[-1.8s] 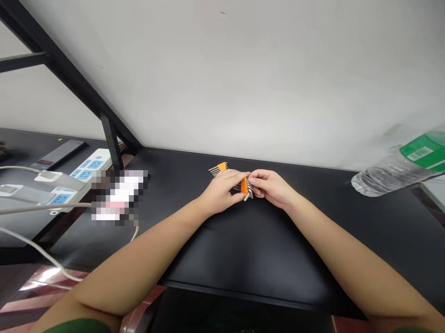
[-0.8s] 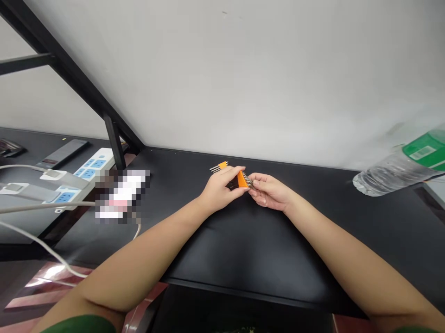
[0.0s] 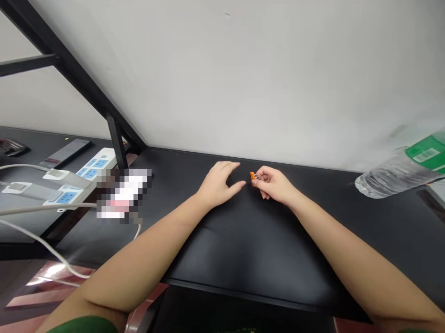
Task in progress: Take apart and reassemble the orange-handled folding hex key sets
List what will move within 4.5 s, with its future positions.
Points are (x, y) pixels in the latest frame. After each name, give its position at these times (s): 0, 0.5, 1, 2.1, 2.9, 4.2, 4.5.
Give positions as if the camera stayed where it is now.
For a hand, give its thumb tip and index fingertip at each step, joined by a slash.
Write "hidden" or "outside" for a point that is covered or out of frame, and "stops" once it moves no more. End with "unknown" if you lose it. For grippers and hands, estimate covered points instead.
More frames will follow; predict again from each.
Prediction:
hex key set in orange holder: (254, 177) (273, 174) (262, 170) (273, 173) stops
orange hex key holder: (227, 169) (229, 172) (236, 172) (249, 186) (254, 189) (240, 188) (239, 188)
left hand: (242, 183)/(241, 165) (234, 180)/(232, 169) (242, 181)/(238, 168) (256, 196)/(252, 182) (259, 199)/(253, 187) (241, 196)/(243, 184) (241, 197)/(244, 183)
right hand: (251, 182)/(258, 183) (270, 176)/(273, 176) (266, 174)/(266, 172) (253, 168)/(255, 182) (255, 168)/(261, 183) (261, 177)/(263, 183) (274, 181)/(274, 186)

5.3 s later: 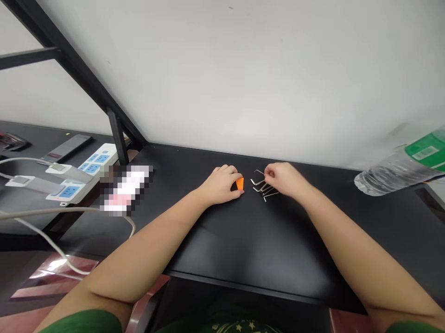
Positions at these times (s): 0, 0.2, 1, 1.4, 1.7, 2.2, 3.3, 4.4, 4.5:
largest metal hex key: (257, 183) (257, 183) (258, 186) (259, 176) (260, 169) (254, 169) (245, 167) (246, 170) (246, 171)
large metal hex key: (260, 189) (260, 189) (260, 189) (260, 189) (260, 189) (260, 189) (259, 184) (252, 171) (252, 171)
left hand: (243, 191)/(244, 180) (242, 189)/(243, 181) (243, 195)/(245, 182) (245, 190)/(245, 175) (248, 192)/(248, 175) (249, 191)/(252, 175) (247, 187)/(247, 171) (249, 191)/(249, 178) (249, 192)/(250, 178)
right hand: (270, 178)/(269, 181) (282, 190)/(284, 194) (268, 185)/(266, 189) (266, 183)/(264, 184) (261, 167)/(262, 157) (257, 172)/(253, 166) (265, 187)/(262, 188) (256, 172)/(255, 165) (256, 173)/(254, 167)

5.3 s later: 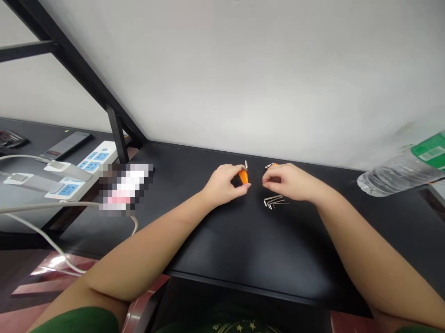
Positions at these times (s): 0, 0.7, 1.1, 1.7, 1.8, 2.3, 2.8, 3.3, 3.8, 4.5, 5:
medium metal hex key: (272, 197) (254, 172) (254, 173) (253, 173) (252, 173) (251, 177) hidden hidden hidden hidden hidden
medium metal hex key: (273, 200) (273, 200) (273, 200) (273, 200) (273, 200) (273, 200) (273, 200) (262, 196) (259, 170) (248, 174) hidden
left hand: (248, 185)/(247, 173) (249, 185)/(247, 172) (251, 186)/(249, 174) (251, 188)/(250, 178) (252, 188)/(251, 178) (253, 191)/(249, 185) (248, 185)/(244, 179) (248, 184)/(245, 176) (249, 185)/(247, 173) (249, 187)/(248, 177) (249, 189)/(249, 177)
right hand: (265, 186)/(266, 189) (257, 171)/(259, 167) (258, 171)/(260, 170) (252, 176)/(254, 177) (251, 179)/(252, 178) (254, 179)/(255, 186) (278, 197)/(279, 199) (272, 200)/(271, 198) (263, 165)/(265, 165) (252, 176)/(254, 181) (261, 178)/(272, 187)

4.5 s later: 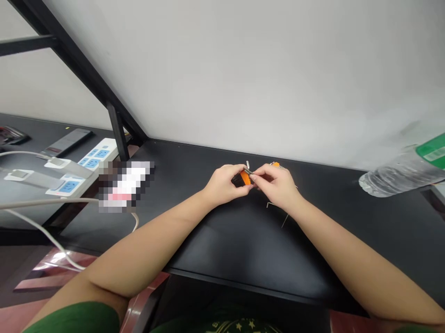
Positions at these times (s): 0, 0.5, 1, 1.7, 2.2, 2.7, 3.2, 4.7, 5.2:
small metal hex key: hidden hidden (288, 191) (253, 182) (252, 182) (249, 176) hidden hidden hidden
thin metal hex key: (269, 204) (269, 204) (269, 204) (269, 204) (269, 204) hidden hidden (256, 173) (253, 179)
right hand: (253, 175)/(255, 180) (262, 177)/(272, 186) (296, 191)/(290, 192) (259, 183)/(259, 189) (258, 182)/(254, 186) (256, 182)/(247, 185) (255, 187)/(243, 162) (260, 182)/(254, 175) (258, 176)/(256, 179)

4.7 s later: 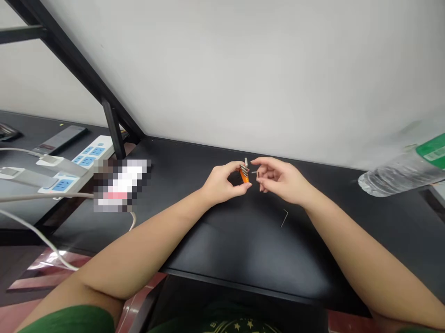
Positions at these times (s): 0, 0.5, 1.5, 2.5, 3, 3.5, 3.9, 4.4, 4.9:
small metal hex key: hidden hidden hidden hidden hidden (260, 194) (257, 191) (251, 179) (254, 179)
thin metal hex key: (255, 172) (253, 178) (250, 180) (252, 178) (251, 188) stops
left hand: (248, 185)/(247, 167) (248, 185)/(248, 170) (246, 183)/(246, 171) (247, 185)/(245, 175) (247, 182)/(245, 172) (247, 176)/(243, 168) (246, 177)/(242, 169) (246, 182)/(245, 166) (248, 184)/(248, 170)
right hand: (260, 181)/(253, 174) (257, 174)/(255, 178) (252, 181)/(250, 183) (258, 177)/(256, 179) (266, 168)/(254, 166) (260, 174)/(256, 170) (266, 197)/(267, 200) (263, 190)/(259, 186) (255, 177)/(257, 173)

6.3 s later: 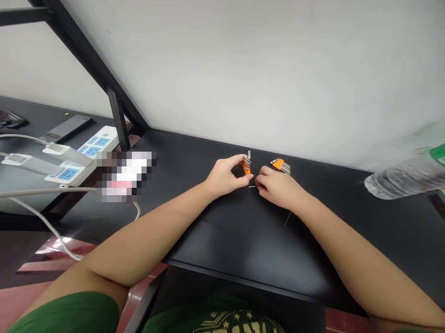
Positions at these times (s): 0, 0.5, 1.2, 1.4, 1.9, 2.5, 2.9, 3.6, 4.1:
thin metal hex key: (253, 187) (256, 178) (256, 176) (257, 178) (255, 176) (256, 173) (254, 175) (254, 177) hidden
left hand: (250, 176)/(251, 162) (252, 179)/(250, 163) (253, 180)/(249, 168) (254, 183)/(252, 170) (253, 181)/(251, 173) (254, 180)/(252, 170) (253, 181)/(251, 173) (253, 180)/(252, 168) (252, 176)/(249, 163)
right hand: (262, 186)/(260, 188) (264, 182)/(262, 183) (268, 174)/(259, 179) (266, 179)/(258, 183) (258, 174)/(248, 168) (259, 171)/(258, 173) (250, 173)/(256, 182) (254, 174)/(257, 185) (289, 199)/(290, 199)

